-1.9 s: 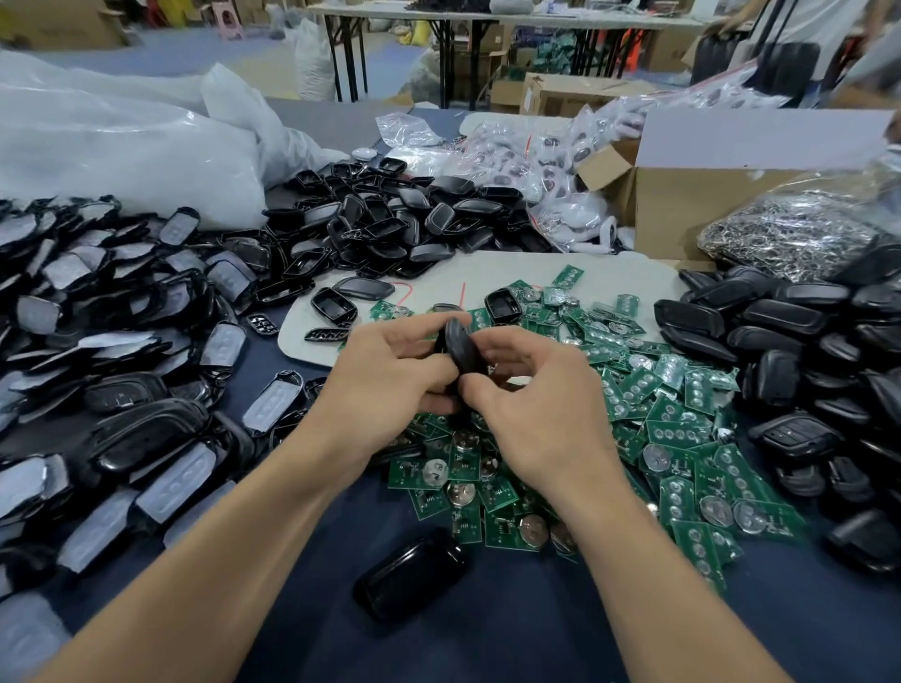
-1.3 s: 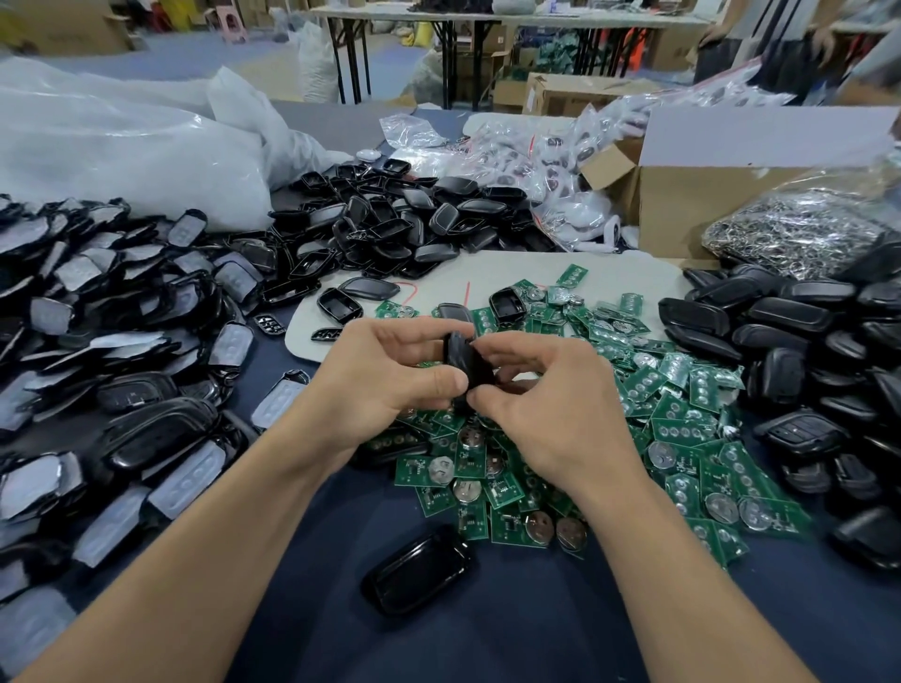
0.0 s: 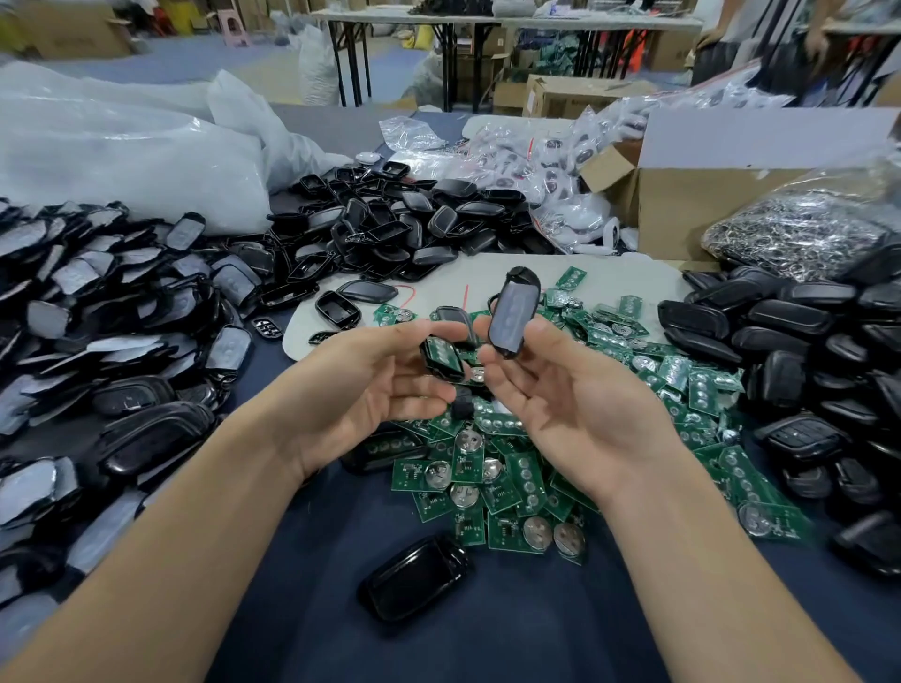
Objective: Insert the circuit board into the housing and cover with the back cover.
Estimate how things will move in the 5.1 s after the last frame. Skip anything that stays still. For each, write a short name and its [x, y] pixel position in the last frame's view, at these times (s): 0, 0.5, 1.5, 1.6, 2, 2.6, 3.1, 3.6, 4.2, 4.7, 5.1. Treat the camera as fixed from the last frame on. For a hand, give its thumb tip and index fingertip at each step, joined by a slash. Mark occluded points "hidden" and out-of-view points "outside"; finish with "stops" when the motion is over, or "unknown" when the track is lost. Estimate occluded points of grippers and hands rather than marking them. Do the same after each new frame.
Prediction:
black key fob housing with circuit board: [443, 358] [453, 379] [453, 381] [435, 392] [416, 394] [395, 343] [423, 360] [440, 357] [443, 359] [455, 382] [455, 376]
black back cover with grey pad: [514, 313] [515, 329] [492, 366] [485, 368] [478, 374] [467, 383] [465, 356] [464, 358] [461, 362] [464, 380] [467, 370]
left hand: [425, 322]/[469, 332] [447, 341]/[479, 358] [455, 364]/[474, 350] [444, 372]/[470, 360] [464, 356]/[462, 363] [458, 350]/[468, 346] [417, 353]/[446, 316] [445, 371]/[460, 324] [455, 378]/[456, 331] [437, 352]/[449, 354] [432, 345]/[448, 337]
right hand: [527, 328]/[493, 317] [494, 370]/[505, 315] [481, 358]/[483, 341] [476, 362]/[476, 343] [469, 367]/[467, 355] [464, 394]/[440, 362] [454, 371]/[456, 340] [453, 390]/[458, 340] [453, 404]/[452, 340] [449, 403]/[452, 296] [463, 394]/[447, 342]

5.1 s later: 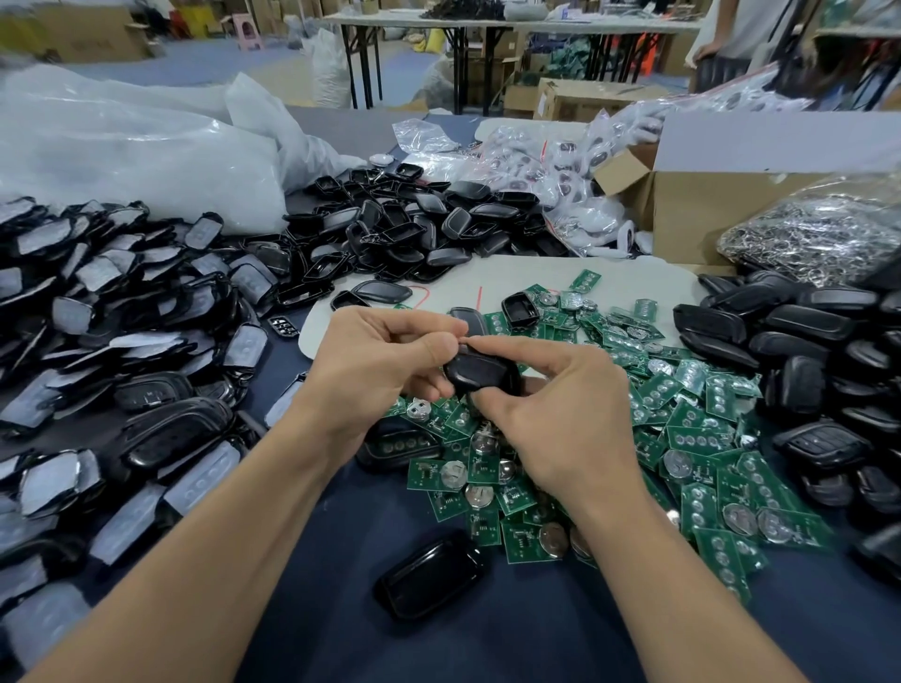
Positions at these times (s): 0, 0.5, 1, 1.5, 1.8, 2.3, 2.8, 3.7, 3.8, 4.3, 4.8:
black key fob housing with circuit board: [480, 375] [493, 372] [486, 365] [470, 352] [463, 356] [840, 344] stops
black back cover with grey pad: [483, 370] [496, 369] [488, 362] [474, 348] [466, 354] hidden hidden hidden hidden hidden hidden
black key fob housing: hidden hidden hidden hidden hidden hidden hidden [476, 311] [475, 328] [416, 327] [439, 336]
left hand: [448, 345]/[464, 337] [469, 356]/[484, 348] [472, 354]/[494, 333] [481, 324]/[500, 332] [468, 327]/[495, 331] [410, 283]/[449, 302] [395, 307]/[400, 294] [476, 330]/[485, 273] [468, 330]/[493, 300] [417, 325]/[436, 316] [437, 335]/[447, 313]
right hand: [478, 395]/[464, 342] [488, 392]/[471, 319] [486, 367]/[486, 340] [474, 364]/[469, 349] [471, 368]/[469, 349] [603, 312]/[561, 286] [436, 295]/[453, 265] [486, 306]/[476, 286] [489, 322]/[478, 312] [484, 369]/[474, 353] [519, 316]/[497, 334]

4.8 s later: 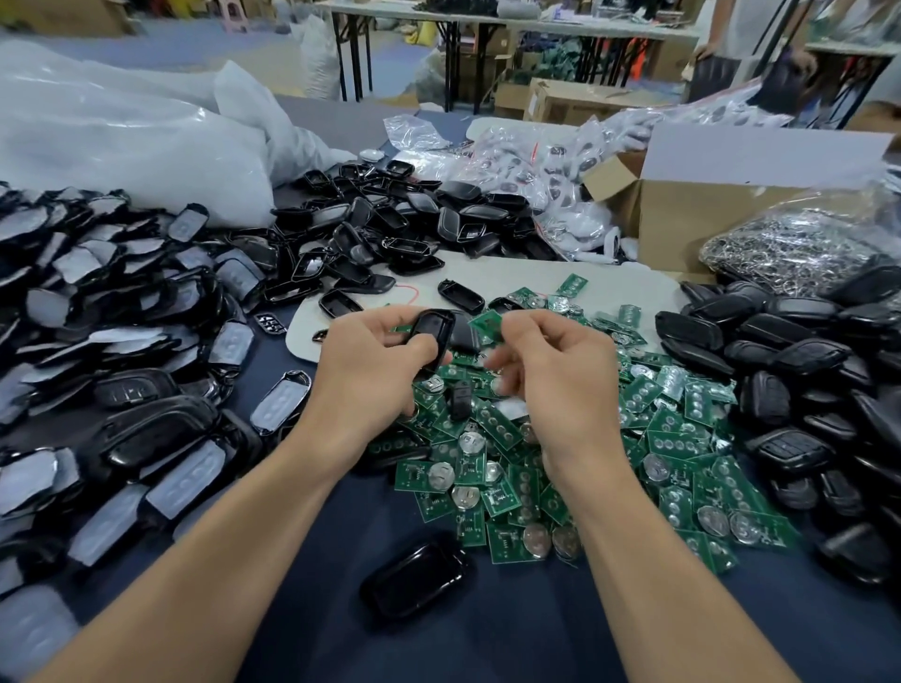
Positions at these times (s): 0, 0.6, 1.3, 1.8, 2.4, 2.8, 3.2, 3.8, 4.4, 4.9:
black key fob housing: [429, 338] [442, 329] [449, 325] [468, 335] [463, 343] [465, 347] [462, 350] [456, 347] [179, 248] [368, 310]
green circuit board: [489, 325] [499, 343] [490, 338] [476, 348] [471, 347] [470, 354] [466, 357] [456, 350] [176, 239] [368, 302]
chrome-edged back cover with grey pad: [280, 401] [280, 401] [280, 401] [280, 401] [280, 401] [280, 401] [280, 401] [280, 401] [271, 408] [429, 371]
left hand: [427, 337]/[437, 316] [435, 352]/[426, 323] [418, 348]/[424, 322] [437, 361]/[467, 345] [444, 362]/[472, 337] [458, 360]/[477, 338] [456, 364]/[450, 347] [451, 361]/[464, 346] [205, 268]/[186, 261] [379, 326]/[390, 314]
right hand: [509, 321]/[487, 338] [499, 336]/[505, 316] [492, 345]/[492, 322] [484, 335]/[494, 335] [487, 333]/[490, 330] [481, 336]/[484, 342] [471, 335]/[478, 340] [468, 342]/[463, 352] [279, 383]/[263, 366] [425, 370]/[433, 368]

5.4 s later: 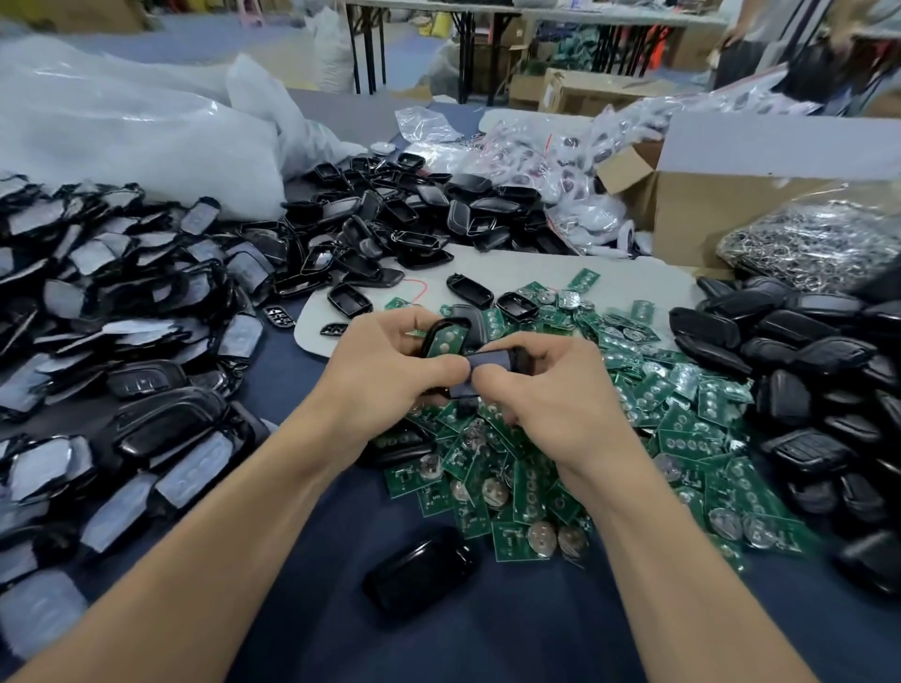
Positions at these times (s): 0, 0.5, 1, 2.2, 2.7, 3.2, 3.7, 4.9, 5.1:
black key fob housing: [445, 346] [440, 342] [438, 339] [457, 351] [435, 335] [418, 340] [398, 323] [432, 348] [445, 347]
green circuit board: [446, 342] [441, 330] [438, 336] hidden [435, 332] [416, 341] [398, 322] hidden hidden
chrome-edged back cover with grey pad: [490, 369] [483, 342] [491, 343] [468, 348] [506, 332] [503, 344] [473, 357] [441, 346] [450, 345]
left hand: [465, 370]/[463, 351] [462, 346]/[462, 341] [434, 340]/[457, 337] [445, 353]/[480, 326] [423, 328]/[446, 313] [472, 347]/[470, 326] [449, 334]/[452, 324] [427, 350]/[468, 315] [439, 358]/[487, 318]
right hand: [476, 376]/[470, 368] [485, 372]/[468, 334] [497, 359]/[480, 337] [448, 381]/[457, 337] [498, 369]/[485, 320] [481, 363]/[476, 338] [485, 342]/[452, 349] [421, 373]/[437, 327] [427, 371]/[445, 323]

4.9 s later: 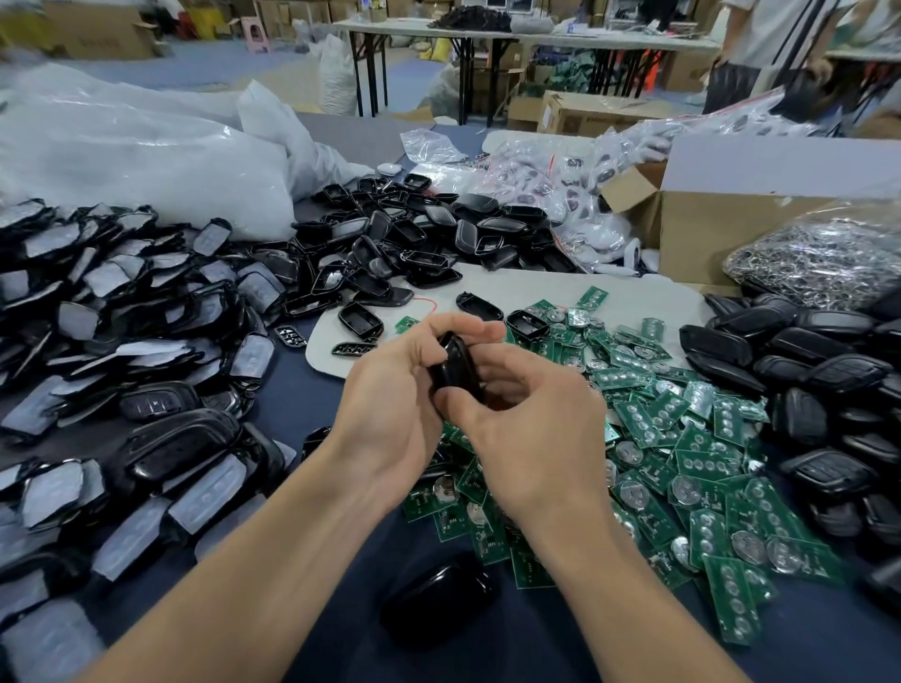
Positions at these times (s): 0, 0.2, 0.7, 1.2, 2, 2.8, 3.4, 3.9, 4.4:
black key fob housing: [449, 368] [460, 366] [485, 373] [484, 374] [469, 392] [485, 389] [492, 350] [471, 368] [474, 362]
chrome-edged back cover with grey pad: [460, 366] [469, 365] [494, 373] [491, 373] [472, 388] [488, 387] [494, 346] [474, 365] [477, 360]
left hand: [444, 369]/[485, 335] [455, 377]/[503, 337] [485, 394]/[521, 347] [474, 386]/[492, 343] [445, 358]/[471, 359] [466, 358]/[493, 357] [491, 356]/[506, 332] [473, 342]/[499, 340] [471, 329]/[498, 346]
right hand: [437, 392]/[452, 346] [443, 390]/[461, 342] [481, 387]/[481, 350] [472, 399]/[482, 354] [454, 400]/[458, 361] [480, 387]/[491, 370] [495, 366]/[495, 350] [475, 388]/[467, 376] [478, 379]/[472, 369]

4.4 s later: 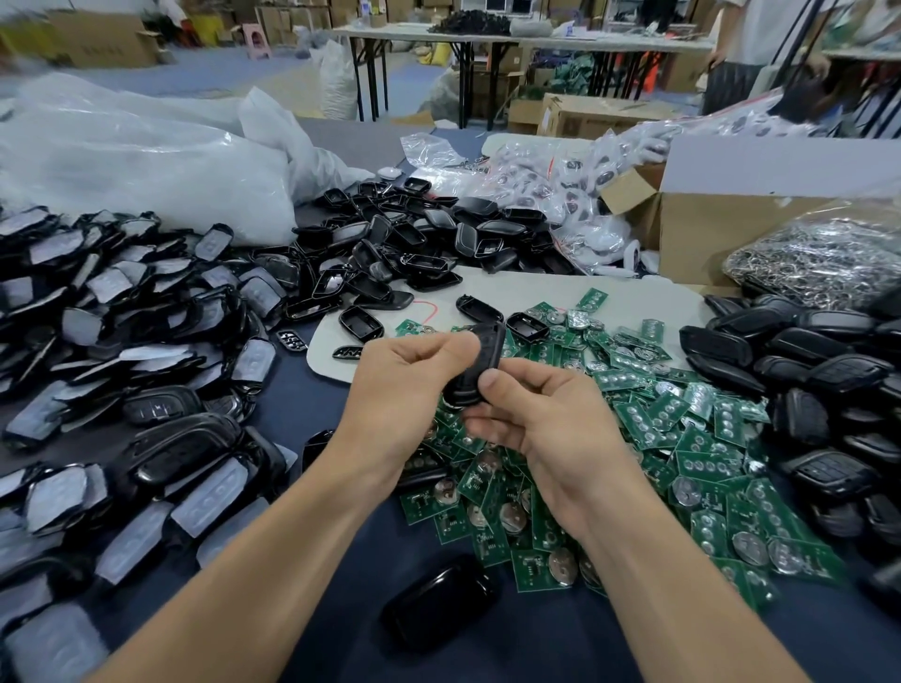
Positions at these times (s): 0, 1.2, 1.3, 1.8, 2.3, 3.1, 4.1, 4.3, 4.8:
black key fob housing: [360, 324] [354, 311] [346, 314] [399, 344] [374, 349] [434, 374] [443, 364] [445, 366] [451, 359]
green circuit board: hidden hidden hidden hidden hidden [481, 370] [481, 350] [490, 347] [489, 352]
left hand: [470, 331]/[497, 349] [294, 302]/[293, 281] [288, 306]/[287, 285] [386, 319]/[385, 305] [378, 325]/[399, 325] [441, 371]/[470, 348] [448, 363]/[460, 338] [449, 367]/[458, 342] [446, 374]/[469, 348]
right hand: [478, 381]/[472, 371] [350, 321]/[357, 319] [356, 322]/[348, 317] [429, 377]/[417, 327] [469, 365]/[449, 368] [478, 363]/[470, 332] [485, 359]/[493, 343] [489, 361]/[502, 343] [496, 350]/[490, 337]

